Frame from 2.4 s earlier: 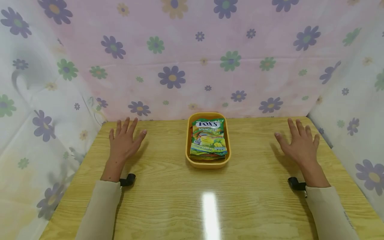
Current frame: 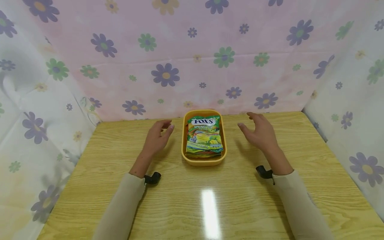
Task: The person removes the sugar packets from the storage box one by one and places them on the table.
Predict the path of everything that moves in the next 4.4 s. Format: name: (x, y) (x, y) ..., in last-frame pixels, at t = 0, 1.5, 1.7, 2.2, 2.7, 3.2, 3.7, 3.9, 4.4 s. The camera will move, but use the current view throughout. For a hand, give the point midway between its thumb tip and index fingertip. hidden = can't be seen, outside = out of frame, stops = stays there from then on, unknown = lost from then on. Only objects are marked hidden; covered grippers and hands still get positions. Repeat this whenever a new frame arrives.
green Fox's candy packet: (204, 133) (204, 133) (204, 133) (202, 132) (201, 132) (203, 131) (207, 129) (210, 128) (217, 124)
left hand: (169, 123) (181, 125) stops
right hand: (239, 119) (211, 133) (211, 134) (207, 127) (207, 127) (209, 126) (214, 123) (216, 122) (225, 118)

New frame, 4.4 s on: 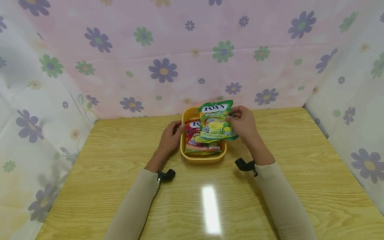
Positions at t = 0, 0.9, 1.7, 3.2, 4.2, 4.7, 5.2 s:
green Fox's candy packet: (217, 121) (233, 117) (241, 119) (239, 125) stops
right hand: (225, 114) (242, 109) (249, 111) (246, 118) (247, 113) (241, 109) (228, 111)

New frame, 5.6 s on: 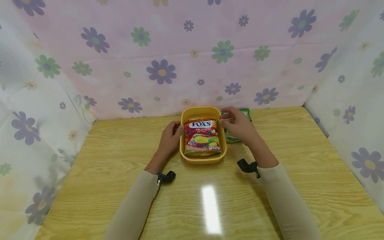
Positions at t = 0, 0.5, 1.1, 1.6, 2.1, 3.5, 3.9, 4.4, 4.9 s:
red Fox's candy packet: (202, 136) (202, 136) (202, 136) (202, 135) (201, 133) (202, 131) (204, 128) (208, 123) (217, 119)
right hand: (216, 116) (202, 126) (202, 128) (205, 125) (204, 127) (205, 128) (207, 126) (213, 122) (221, 115)

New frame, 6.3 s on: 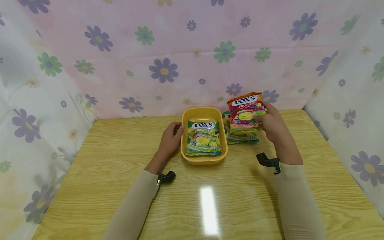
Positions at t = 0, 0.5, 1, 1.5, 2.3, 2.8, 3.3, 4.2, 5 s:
red Fox's candy packet: (247, 112) (255, 113) (265, 115) (271, 117) (273, 121) stops
right hand: (254, 106) (262, 106) (270, 108) (276, 111) (278, 116) (279, 118) (278, 119) (276, 114) (255, 113)

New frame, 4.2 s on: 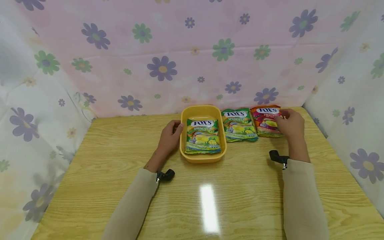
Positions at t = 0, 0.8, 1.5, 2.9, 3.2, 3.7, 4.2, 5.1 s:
right hand: (275, 112) (254, 111) (239, 112) (218, 118) (211, 123) (204, 131) stops

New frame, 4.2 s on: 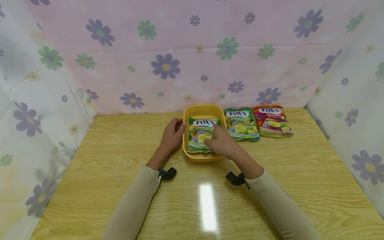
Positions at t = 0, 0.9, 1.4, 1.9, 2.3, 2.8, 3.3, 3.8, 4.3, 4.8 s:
green Fox's candy packet: (205, 135) (204, 135) (204, 136) (204, 135) (204, 135) (205, 134) (209, 133) (218, 137) (227, 142) (236, 146)
right hand: (206, 131) (206, 131) (209, 127) (202, 129) (205, 129) (207, 128) (217, 127) (223, 131) (231, 129) (240, 132)

